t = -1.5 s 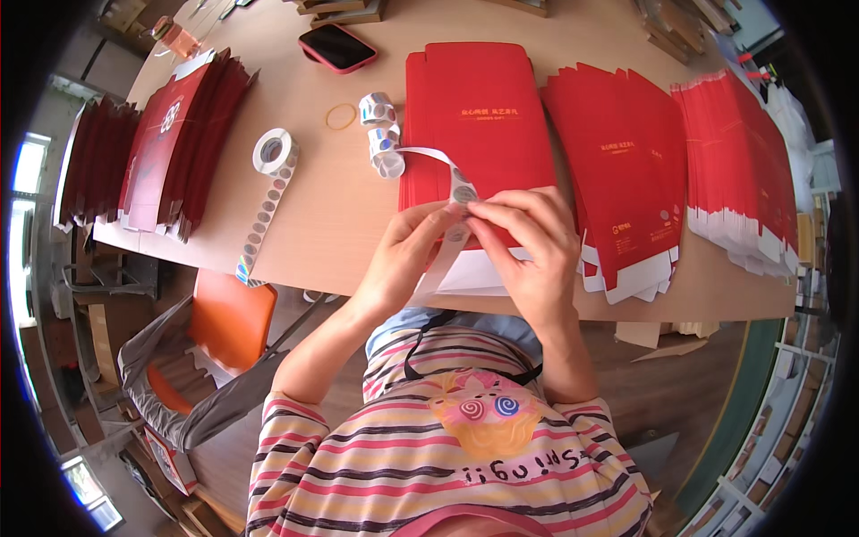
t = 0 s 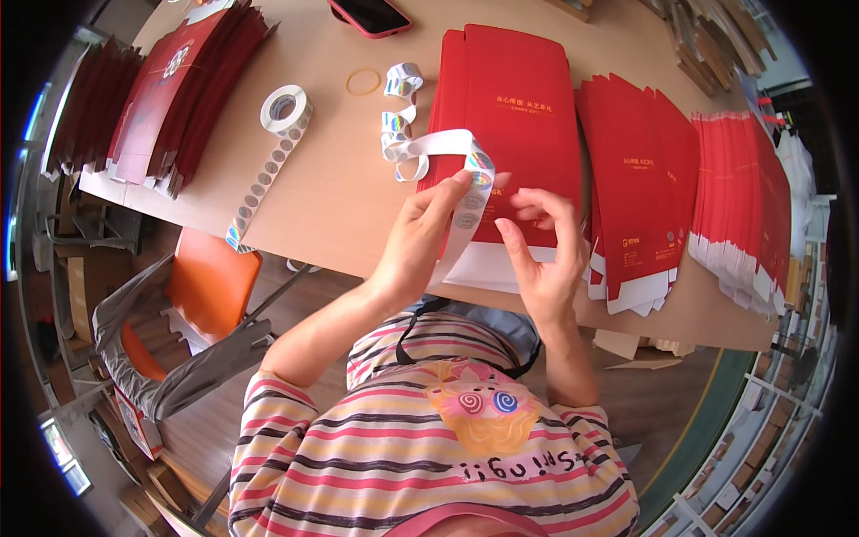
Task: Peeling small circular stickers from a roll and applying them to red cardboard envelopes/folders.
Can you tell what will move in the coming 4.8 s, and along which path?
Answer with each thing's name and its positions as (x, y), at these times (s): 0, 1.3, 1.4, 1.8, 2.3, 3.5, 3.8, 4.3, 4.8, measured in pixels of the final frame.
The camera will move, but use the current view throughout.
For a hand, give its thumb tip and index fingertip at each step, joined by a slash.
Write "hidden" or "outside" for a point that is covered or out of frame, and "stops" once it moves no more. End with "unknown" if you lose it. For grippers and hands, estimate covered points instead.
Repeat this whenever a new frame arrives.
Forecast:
strip of round holographic stickers: (472, 156) (470, 193) (470, 193) (467, 188) (450, 193) (449, 177) (442, 175) (456, 170) (466, 185)
red cardboard folder: (518, 141) (518, 141) (518, 141) (518, 141) (518, 141) (520, 144) (519, 145) (621, 166) (645, 182)
round holographic sticker: hidden hidden hidden (505, 266) (562, 202) (567, 197) (564, 200) (667, 229) (665, 241)
left hand: (468, 177)/(504, 194) (496, 213)/(485, 246) (496, 215)/(482, 245) (490, 209)/(473, 240) (474, 228)/(461, 236) (463, 204)/(480, 197) (453, 194)/(460, 181) (450, 191)/(483, 183) (470, 209)/(489, 228)
right hand: (492, 227)/(520, 197) (501, 252)/(509, 247) (500, 254)/(509, 249) (520, 263)/(531, 259) (568, 199)/(572, 202) (562, 198)/(577, 204) (568, 201)/(585, 201) (671, 226)/(673, 213) (491, 223)/(497, 211)

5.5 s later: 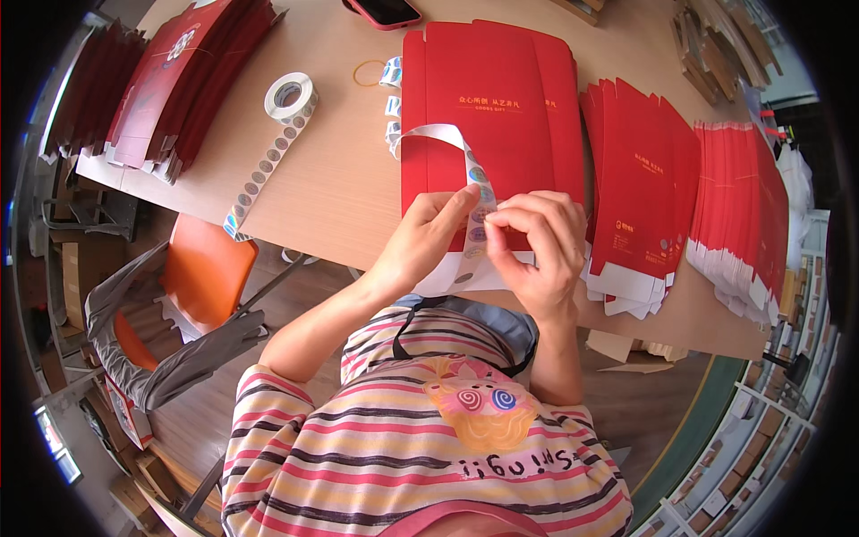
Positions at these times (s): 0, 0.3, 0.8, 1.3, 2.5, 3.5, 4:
strip of round holographic stickers: (474, 166) (478, 169) (462, 166) (462, 168) (448, 168) (490, 158) (480, 146)
red cardboard folder: (486, 137) (486, 137) (486, 137) (486, 137) (527, 152) (657, 190) (657, 190)
round holographic sticker: hidden hidden (552, 194) (537, 203) (588, 207) hidden hidden
left hand: (472, 189)/(488, 217) (479, 192)/(487, 224) (464, 184)/(490, 208) (462, 185)/(489, 212) (444, 184)/(482, 200) (478, 182)/(491, 216) (473, 174)/(492, 195)
right hand: (493, 218)/(499, 213) (495, 222)/(496, 211) (558, 194)/(558, 192) (540, 200)/(542, 201) (596, 206)/(604, 194) (499, 214)/(498, 200) (528, 220)/(539, 213)

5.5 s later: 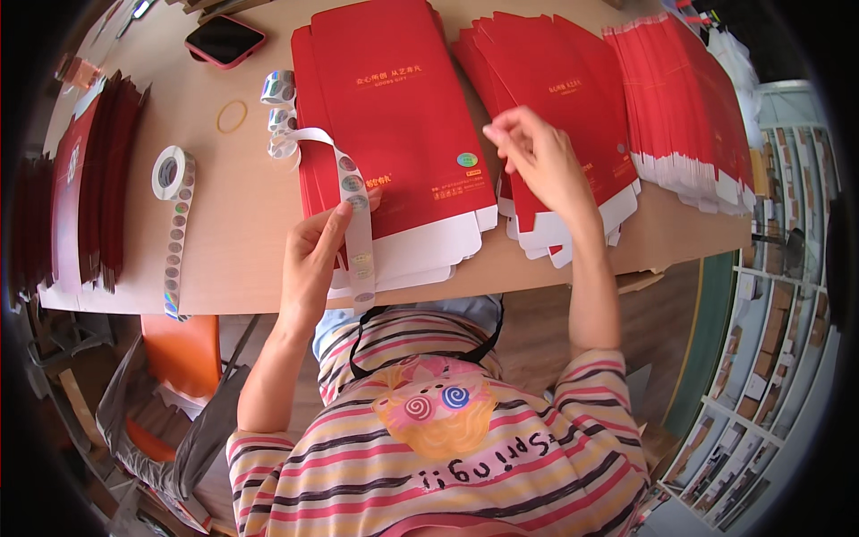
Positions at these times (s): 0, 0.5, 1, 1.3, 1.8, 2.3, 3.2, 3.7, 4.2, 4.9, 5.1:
strip of round holographic stickers: (348, 169) (318, 165) (350, 118) (368, 139) (372, 144) (363, 138) (367, 152) (370, 154) (346, 146) (360, 161) (350, 156)
red cardboard folder: (400, 121) (400, 122) (564, 111) (562, 107) (562, 107) (562, 107) (562, 107) (562, 107) (562, 107) hidden hidden
red cardboard folder: hidden hidden (391, 121) (391, 121) (391, 121) (391, 121) (391, 121) (391, 121) (396, 121) (565, 147) (565, 147)
round holographic sticker: (467, 160) (467, 160) (614, 157) (603, 154) (603, 154) (603, 154) (603, 154) (603, 154) (603, 154) hidden hidden
left hand: (347, 201)/(372, 201) (313, 194)/(352, 195) (339, 150)/(388, 149) (369, 181)/(395, 193) (374, 162)/(399, 203) (360, 147)/(399, 193) (368, 177)/(393, 192) (372, 180)/(397, 195) (339, 160)/(388, 176) (386, 184)/(407, 203) (362, 162)/(388, 202)
right hand: (481, 142)/(505, 144) (472, 153)/(481, 155) (633, 130)/(637, 113) (401, 180)/(396, 161) (403, 194)/(397, 181) (422, 172)/(427, 159) (468, 163)/(469, 162) (456, 173)/(468, 161) (463, 165)/(481, 172) (404, 189)/(401, 173) (404, 196)/(396, 187)

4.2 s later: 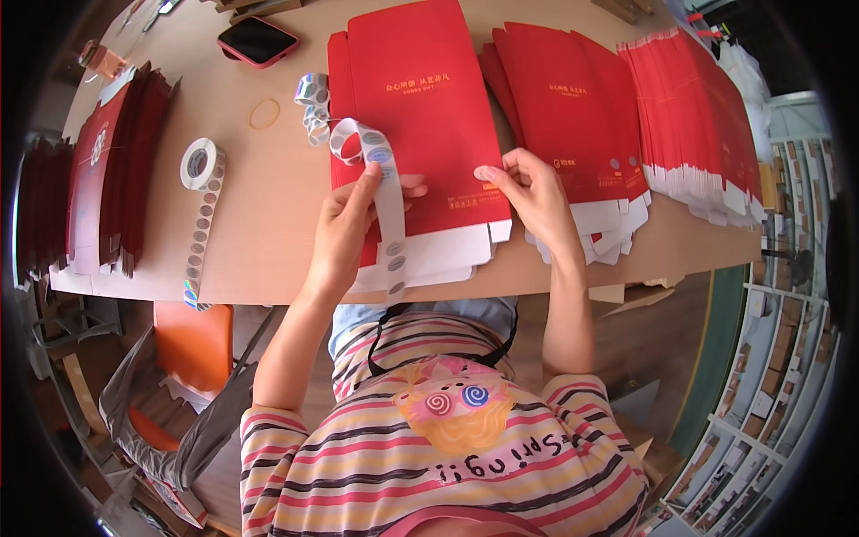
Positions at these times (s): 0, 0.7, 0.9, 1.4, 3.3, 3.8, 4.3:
strip of round holographic stickers: (377, 148) (392, 161) (382, 157) (374, 158) (383, 154) (393, 157) (382, 153)
red cardboard folder: (424, 128) (580, 150) (580, 150) (580, 150) hidden hidden hidden
red cardboard folder: hidden (418, 129) (418, 129) (418, 129) (573, 140) (602, 144) (602, 144)
round holographic sticker: hidden hidden hidden (491, 160) (621, 183) hidden hidden
left hand: (372, 160)/(415, 179) (416, 184)/(432, 204) (393, 163)/(414, 203) (385, 163)/(423, 194) (390, 162)/(418, 186) (402, 170)/(419, 197) (392, 167)/(421, 184)
right hand: (484, 172)/(500, 179) (432, 189)/(431, 173) (431, 196)/(425, 187) (501, 160)/(498, 161) (614, 156)/(619, 145) (422, 196)/(419, 184) (473, 178)/(478, 177)

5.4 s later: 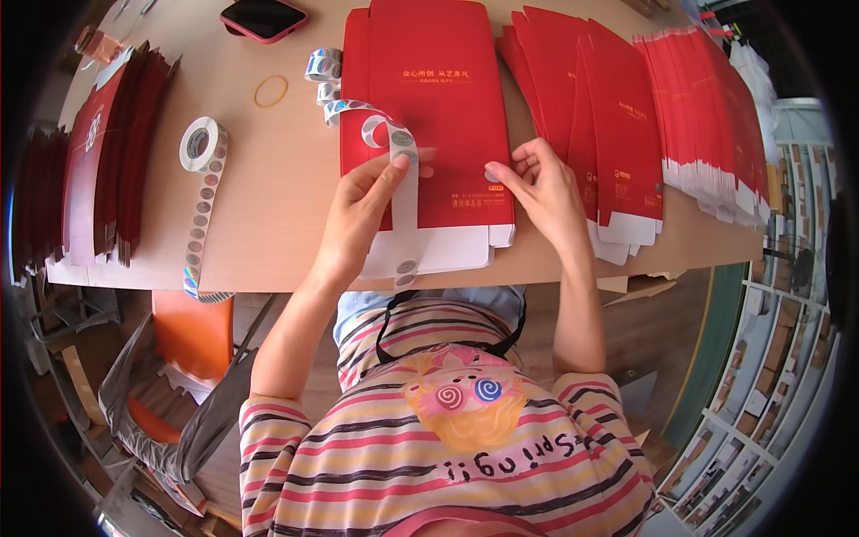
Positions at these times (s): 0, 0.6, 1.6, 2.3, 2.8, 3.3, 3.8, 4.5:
strip of round holographic stickers: (400, 138) (399, 131) (383, 132) (386, 134) (385, 136) (388, 132) (408, 133) (408, 141)
red cardboard folder: (439, 121) (579, 140) (601, 140) (601, 140) (601, 140) (601, 140) hidden hidden
red cardboard folder: hidden (431, 116) (431, 116) (431, 116) (431, 116) (446, 125) (593, 124) (593, 124)
round holographic sticker: hidden hidden hidden (495, 171) (485, 172) (518, 170) (631, 179) (631, 179)
left hand: (403, 157)/(425, 161) (406, 162)/(421, 150) (397, 136)/(399, 193) (391, 148)/(421, 176) (394, 151)/(419, 174) (376, 149)/(417, 164) (407, 158)/(431, 173) (413, 156)/(424, 195)
right hand: (493, 162)/(520, 160) (640, 135)/(643, 123) (427, 171)/(424, 162) (499, 164)/(505, 166) (486, 173)/(501, 160) (517, 170)/(532, 164) (497, 162)/(498, 145) (441, 185)/(441, 181)

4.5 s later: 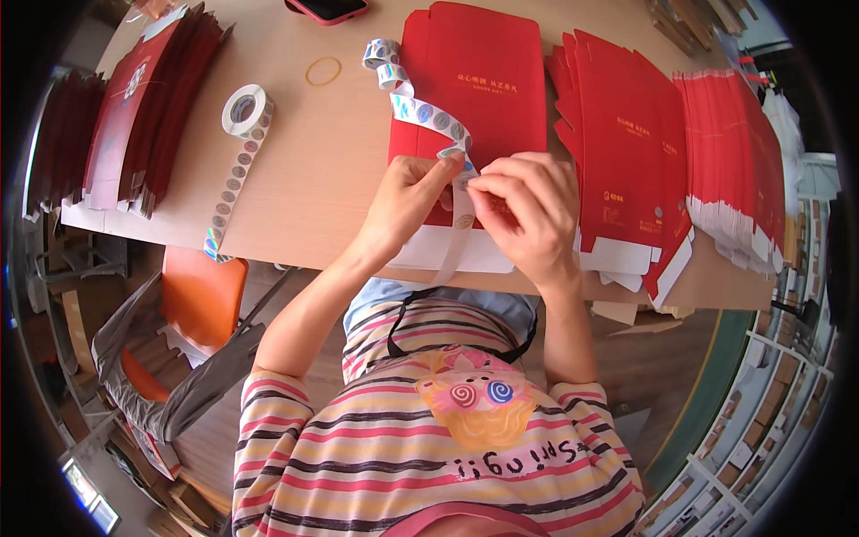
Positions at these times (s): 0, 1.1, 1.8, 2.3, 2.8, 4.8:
strip of round holographic stickers: (456, 140) (455, 139) (459, 144) (459, 143) (453, 140) (279, 115)
red cardboard folder: (485, 121) (485, 121) (485, 121) (485, 121) (478, 127) (653, 117)
round holographic sticker: hidden (549, 176) (528, 188) (527, 184) (527, 184) hidden
left hand: (459, 155)/(462, 194) (458, 153)/(476, 192) (458, 159)/(474, 192) (457, 159)/(473, 190) (453, 160)/(473, 184) (282, 262)/(294, 239)
right hand: (482, 187)/(484, 182) (547, 179)/(550, 175) (533, 183)/(538, 185) (533, 184)/(539, 181) (532, 181)/(557, 185) (275, 27)/(281, 17)

